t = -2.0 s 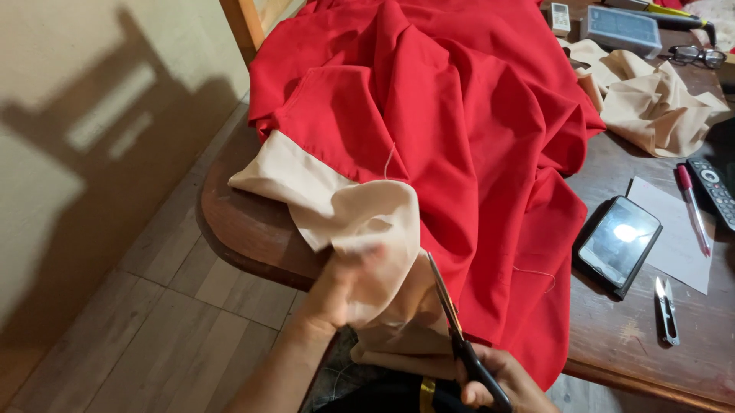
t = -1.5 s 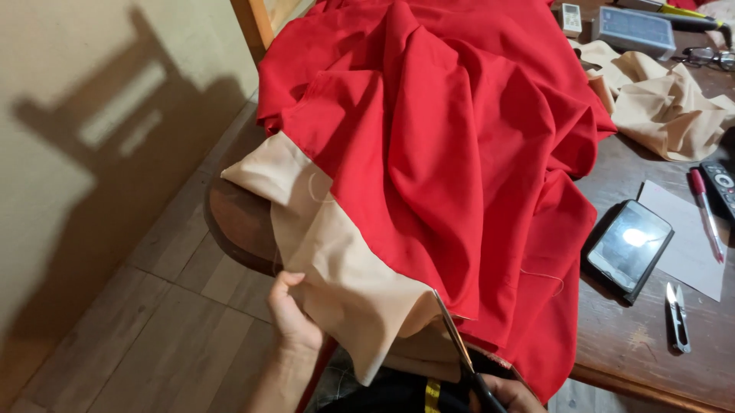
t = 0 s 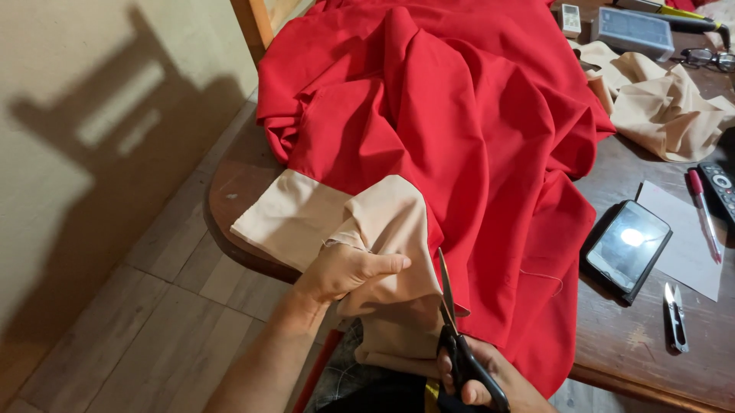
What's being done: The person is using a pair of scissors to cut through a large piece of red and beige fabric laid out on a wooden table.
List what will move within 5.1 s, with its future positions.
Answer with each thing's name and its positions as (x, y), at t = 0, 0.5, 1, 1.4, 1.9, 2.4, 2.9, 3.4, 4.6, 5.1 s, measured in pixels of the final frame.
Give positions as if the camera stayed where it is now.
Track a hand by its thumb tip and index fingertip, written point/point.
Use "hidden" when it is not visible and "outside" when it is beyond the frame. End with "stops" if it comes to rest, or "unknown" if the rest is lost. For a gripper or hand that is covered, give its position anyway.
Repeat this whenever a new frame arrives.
black-handled scissors: (452, 333) (452, 331) (451, 331) (457, 327) (458, 319) (458, 319) (457, 328) (446, 338) (399, 312) (399, 299)
beige fabric strip: (367, 243) (368, 243) (369, 243) (373, 244) (375, 248) (376, 247) (377, 254) (358, 242) (317, 248) (320, 247)
left hand: (407, 261)/(349, 255) (408, 257)/(399, 199) (412, 258)/(412, 219) (423, 270)/(373, 292) (434, 281)/(430, 273) (431, 285)/(378, 291) (427, 287)/(421, 278) (403, 244)/(374, 258) (362, 264)/(319, 258) (371, 268)/(364, 276)
right hand: (465, 388)/(445, 374) (463, 387)/(446, 374) (446, 387)/(452, 377) (468, 382)/(437, 354) (458, 366)/(443, 364) (461, 366)/(450, 370) (460, 379)/(452, 377) (444, 392)/(458, 385) (401, 354)/(405, 362) (403, 340)/(400, 347)

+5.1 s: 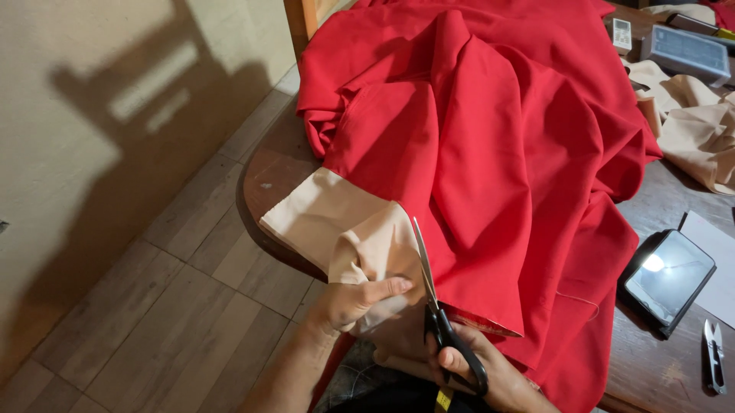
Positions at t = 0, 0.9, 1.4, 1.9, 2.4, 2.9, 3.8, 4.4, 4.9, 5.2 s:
black-handled scissors: (436, 310) (437, 303) (450, 338) (418, 350) (399, 322) (403, 322) (399, 307) (397, 307) (388, 298) (391, 298)
beige fabric strip: (365, 250) (366, 250) (364, 264) (319, 263) (312, 257) stops
left hand: (416, 277)/(408, 284) (416, 279)/(411, 281) (301, 229)/(374, 242) (314, 239)/(307, 261) (352, 272)/(346, 275) (350, 271)/(335, 281) (360, 275)/(346, 276) (363, 276)/(343, 307) (361, 279)/(347, 313) (362, 278)/(342, 308)
right hand: (441, 353)/(433, 358) (443, 345)/(435, 351) (453, 391)/(458, 367) (427, 394)/(425, 378) (407, 368)/(407, 371) (409, 369)/(417, 376) (399, 350)/(405, 351) (396, 348)/(408, 354) (387, 335)/(402, 354) (388, 337)/(405, 350)

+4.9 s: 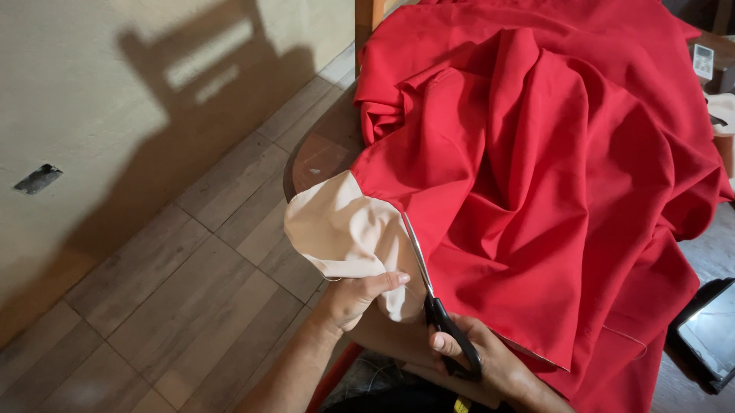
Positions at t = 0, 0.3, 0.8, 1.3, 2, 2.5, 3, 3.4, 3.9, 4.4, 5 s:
black-handled scissors: (433, 299) (433, 300) (434, 300) (435, 308) (434, 344) (428, 319) (428, 320) (427, 313) (424, 308) (431, 318) (428, 320)
beige fabric strip: (363, 247) (363, 246) (364, 246) (362, 248) (361, 266) (358, 253) (359, 251) (365, 259) (367, 261) (364, 251) (359, 260)
left hand: (410, 276)/(392, 308) (410, 276)/(388, 303) (411, 278)/(398, 309) (399, 283)/(391, 303) (383, 254)/(369, 259) (392, 272)/(395, 260) (394, 268)/(379, 259) (400, 282)/(401, 268) (406, 283)/(389, 268) (365, 232)/(370, 230) (379, 237)/(343, 276)
right hand: (431, 337)/(439, 358) (428, 339)/(441, 355) (430, 338)/(443, 361) (429, 348)/(442, 357) (429, 390)/(404, 362) (433, 367)/(425, 339) (428, 365)/(448, 362) (431, 363)/(435, 352) (426, 354)/(399, 338) (424, 363)/(423, 351) (423, 362)/(409, 338)

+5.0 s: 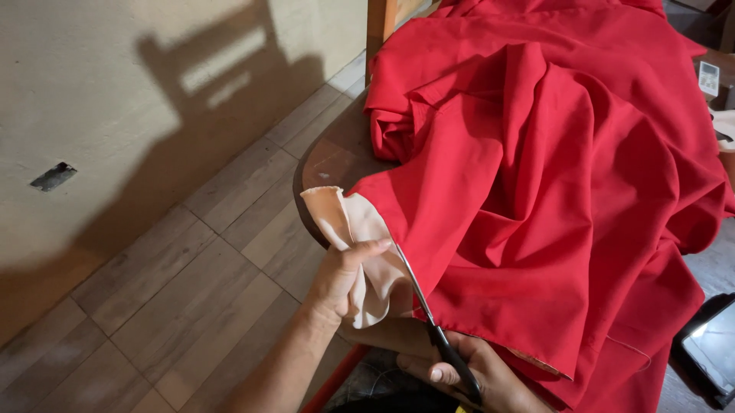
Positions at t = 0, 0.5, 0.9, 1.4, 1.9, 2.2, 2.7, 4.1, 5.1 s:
black-handled scissors: (433, 326) (429, 305) (427, 304) (424, 297) (424, 297) (425, 307) (419, 306) (402, 270) (387, 251)
beige fabric strip: (367, 264) (365, 267) (364, 267) (368, 264) (370, 264) (363, 266) (360, 264) (353, 267) (352, 265)
left hand: (388, 241)/(352, 279) (391, 253)/(387, 246) (391, 253)/(388, 242) (399, 263)/(396, 252) (402, 265)/(400, 260) (382, 237)/(370, 216) (350, 212)/(357, 220) (332, 234)/(362, 231) (334, 239)/(355, 236)
right hand: (428, 367)/(414, 344) (436, 350)/(438, 346) (430, 347)/(432, 347) (426, 341)/(435, 342) (422, 338)/(439, 346) (419, 350)/(416, 335) (419, 350)/(430, 347) (403, 315)/(417, 312) (384, 291)/(403, 295)

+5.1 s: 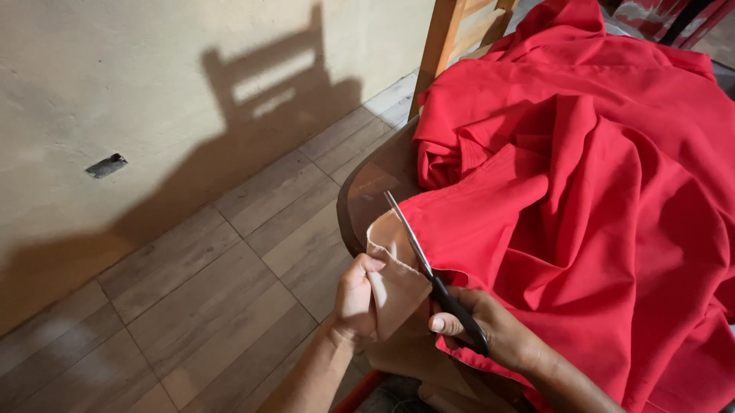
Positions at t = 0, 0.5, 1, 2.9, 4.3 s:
black-handled scissors: (434, 280) (427, 273) (491, 264) outside outside
large red fabric: (586, 224) (586, 224) (586, 224) (586, 224) (567, 209)
beige fabric strip: (397, 289) (397, 290) (380, 285) outside outside
left hand: (382, 261)/(403, 261) (379, 265)/(392, 267) (359, 256)/(375, 242) unknown
right hand: (430, 319)/(445, 325) (423, 315)/(426, 312) (453, 335)/(465, 296) outside (720, 308)/outside

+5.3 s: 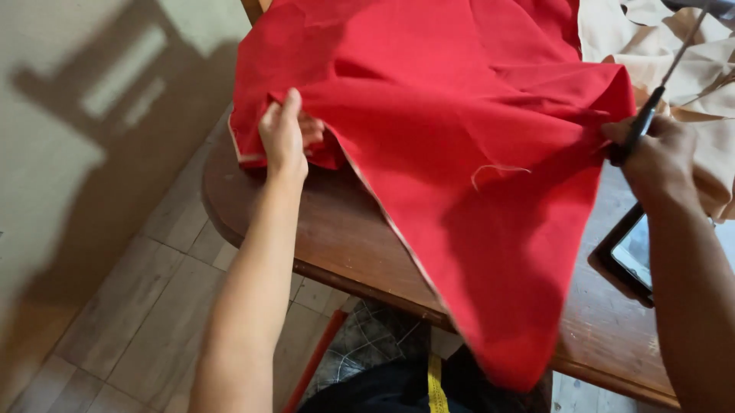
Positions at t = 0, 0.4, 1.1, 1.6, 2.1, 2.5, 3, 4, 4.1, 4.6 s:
black-handled scissors: (657, 96) (631, 58) outside outside outside outside outside outside outside outside
large red fabric: (442, 126) (441, 117) (416, 162) (420, 175) (419, 172) (411, 167) (405, 165) stops
left hand: (299, 94)/(305, 106) (330, 99)/(319, 96) (470, 394)/(477, 364) (536, 407)/outside (554, 400)/(553, 409) (555, 388)/(546, 393) (539, 359)/(531, 357) (545, 355)/(537, 358) (544, 357)/(536, 358) (539, 355)/(538, 359)
right hand: (604, 130)/(608, 133) (577, 90)/(587, 90) outside outside outside outside outside outside outside outside

